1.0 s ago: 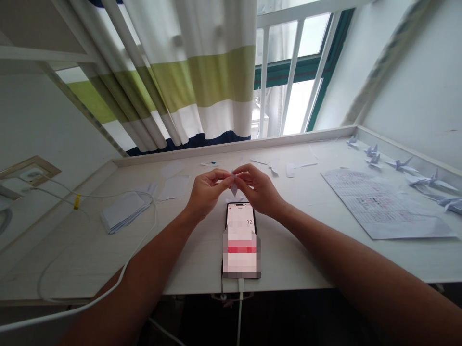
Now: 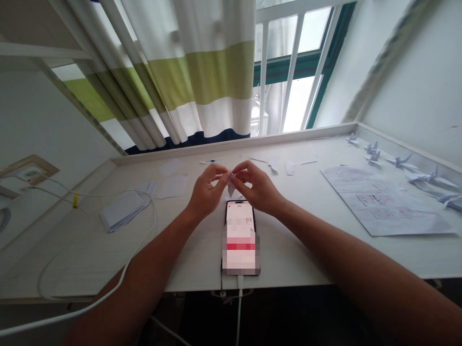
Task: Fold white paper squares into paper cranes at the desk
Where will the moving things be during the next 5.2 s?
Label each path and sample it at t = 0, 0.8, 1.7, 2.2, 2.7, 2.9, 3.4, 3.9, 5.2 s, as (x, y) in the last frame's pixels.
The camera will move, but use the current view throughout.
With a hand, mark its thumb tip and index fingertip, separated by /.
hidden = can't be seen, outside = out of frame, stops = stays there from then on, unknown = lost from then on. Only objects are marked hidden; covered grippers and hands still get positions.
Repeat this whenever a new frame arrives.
small folded white paper crane: (231, 185) (234, 180) (233, 176) (233, 175) (230, 174) (230, 174) (232, 172) (232, 169) (234, 169)
left hand: (231, 173)/(231, 176) (237, 177)/(235, 175) (233, 174)/(231, 175) (235, 175)/(235, 175) (232, 171)/(230, 173) (233, 171)/(231, 172) (234, 173)/(233, 171) (234, 175)/(231, 174) (236, 175)/(235, 168)
right hand: (229, 179)/(234, 177) (230, 174)/(237, 176) (232, 174)/(241, 171) (230, 174)/(237, 175) (228, 180)/(231, 178) (229, 179)/(230, 177) (230, 174)/(233, 174) (230, 175)/(232, 174) (232, 173)/(233, 164)

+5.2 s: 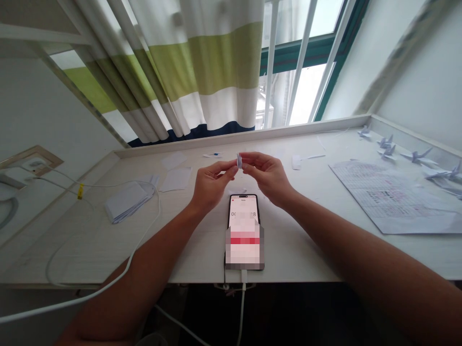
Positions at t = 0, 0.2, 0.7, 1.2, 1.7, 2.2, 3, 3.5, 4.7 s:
left hand: (241, 168)/(240, 160) (243, 171)/(239, 159) (239, 169)/(238, 158) (238, 167)/(235, 166) (236, 165)/(236, 165) (241, 171)/(238, 172) (235, 163)/(226, 166) (238, 168)/(239, 161) (240, 167)/(236, 165)
right hand: (237, 165)/(238, 157) (238, 166)/(239, 156) (237, 166)/(237, 159) (234, 166)/(233, 161) (233, 167)/(230, 163) (240, 167)/(237, 175) (236, 169)/(229, 167) (236, 166)/(235, 164) (237, 163)/(238, 162)

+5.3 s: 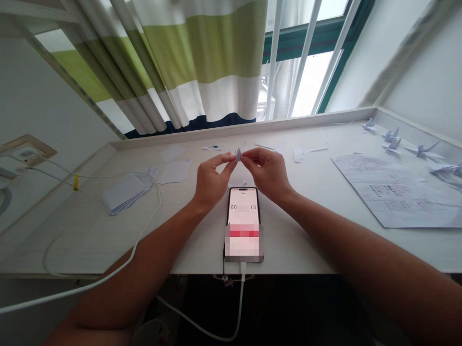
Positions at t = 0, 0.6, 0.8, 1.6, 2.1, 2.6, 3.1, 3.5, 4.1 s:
left hand: (238, 160)/(238, 156) (240, 161)/(238, 157) (243, 161)/(240, 158) (246, 162)/(241, 162) (248, 165)/(239, 159) (246, 164)/(234, 158) (245, 163)/(233, 158) (241, 158)/(228, 154) (241, 160)/(227, 156)
right hand: (234, 155)/(241, 159) (236, 160)/(239, 155) (235, 160)/(236, 158) (237, 157)/(240, 161) (241, 156)/(236, 151) (241, 156)/(235, 151) (241, 159)/(234, 157) (237, 163)/(232, 165) (237, 160)/(240, 151)

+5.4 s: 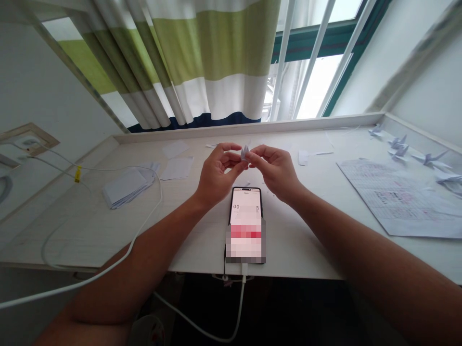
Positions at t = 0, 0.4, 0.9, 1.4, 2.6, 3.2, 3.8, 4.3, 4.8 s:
small folded white paper crane: (245, 155) (245, 154) (246, 155) (244, 154) (256, 170) (253, 165) (241, 156) (245, 159) (247, 158)
left hand: (252, 164)/(242, 151) (251, 160)/(239, 160) (256, 164)/(242, 152) (255, 161)/(240, 151) (256, 178)/(258, 166) (254, 173)/(257, 170) (248, 158)/(236, 157) (248, 156)/(245, 158) (251, 160)/(246, 161)
right hand: (244, 151)/(245, 160) (246, 149)/(245, 158) (246, 150)/(246, 157) (246, 150)/(244, 159) (254, 159)/(254, 168) (253, 157)/(252, 169) (248, 161)/(247, 160) (246, 156)/(247, 161) (245, 155)/(249, 162)

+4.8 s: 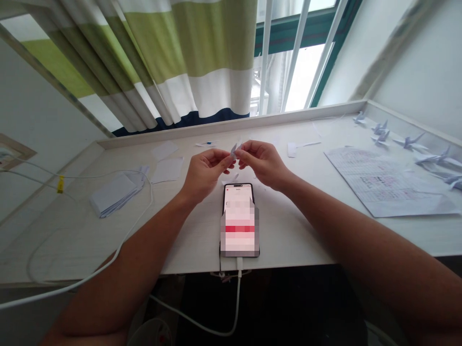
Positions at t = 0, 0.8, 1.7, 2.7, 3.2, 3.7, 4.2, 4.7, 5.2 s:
small folded white paper crane: (234, 154) (237, 152) (236, 163) (238, 164) (236, 157) stops
left hand: (237, 156)/(234, 157) (242, 159)/(235, 163) (235, 156)/(237, 153) (232, 157)/(231, 157) (227, 156)/(227, 155) (233, 162)/(233, 150) stops
right hand: (231, 151)/(237, 158) (231, 154)/(236, 156) (236, 163)/(239, 166) (238, 162)/(242, 164) (233, 157)/(235, 163) (233, 160)/(234, 162) (234, 162)/(236, 165) (234, 157)/(237, 161) (233, 161)/(234, 160)

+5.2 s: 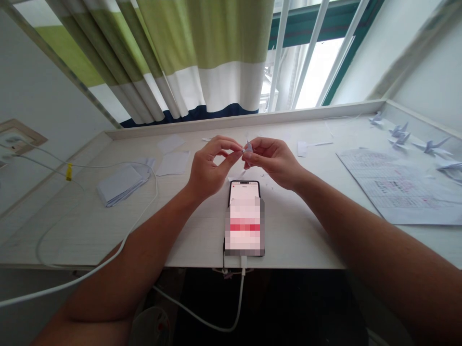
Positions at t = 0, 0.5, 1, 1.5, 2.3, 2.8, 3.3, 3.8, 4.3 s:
small folded white paper crane: (248, 150) (247, 149) (247, 149) (246, 148) (245, 153) (245, 152) (244, 154) (238, 150) (239, 156)
left hand: (244, 155)/(243, 153) (240, 152)/(239, 144) (244, 154)/(242, 154) (243, 150)/(237, 145) (244, 153)/(237, 156) (234, 142)/(238, 154) (241, 151)/(238, 155) (235, 145)/(231, 152) (239, 154)/(236, 159)
right hand: (243, 156)/(244, 156) (241, 154)/(243, 154) (241, 155)/(242, 154) (243, 153)/(241, 153) (241, 159)/(244, 155) (241, 158)/(243, 154) (239, 161)/(242, 157) (243, 154)/(243, 145) (239, 160)/(240, 151)

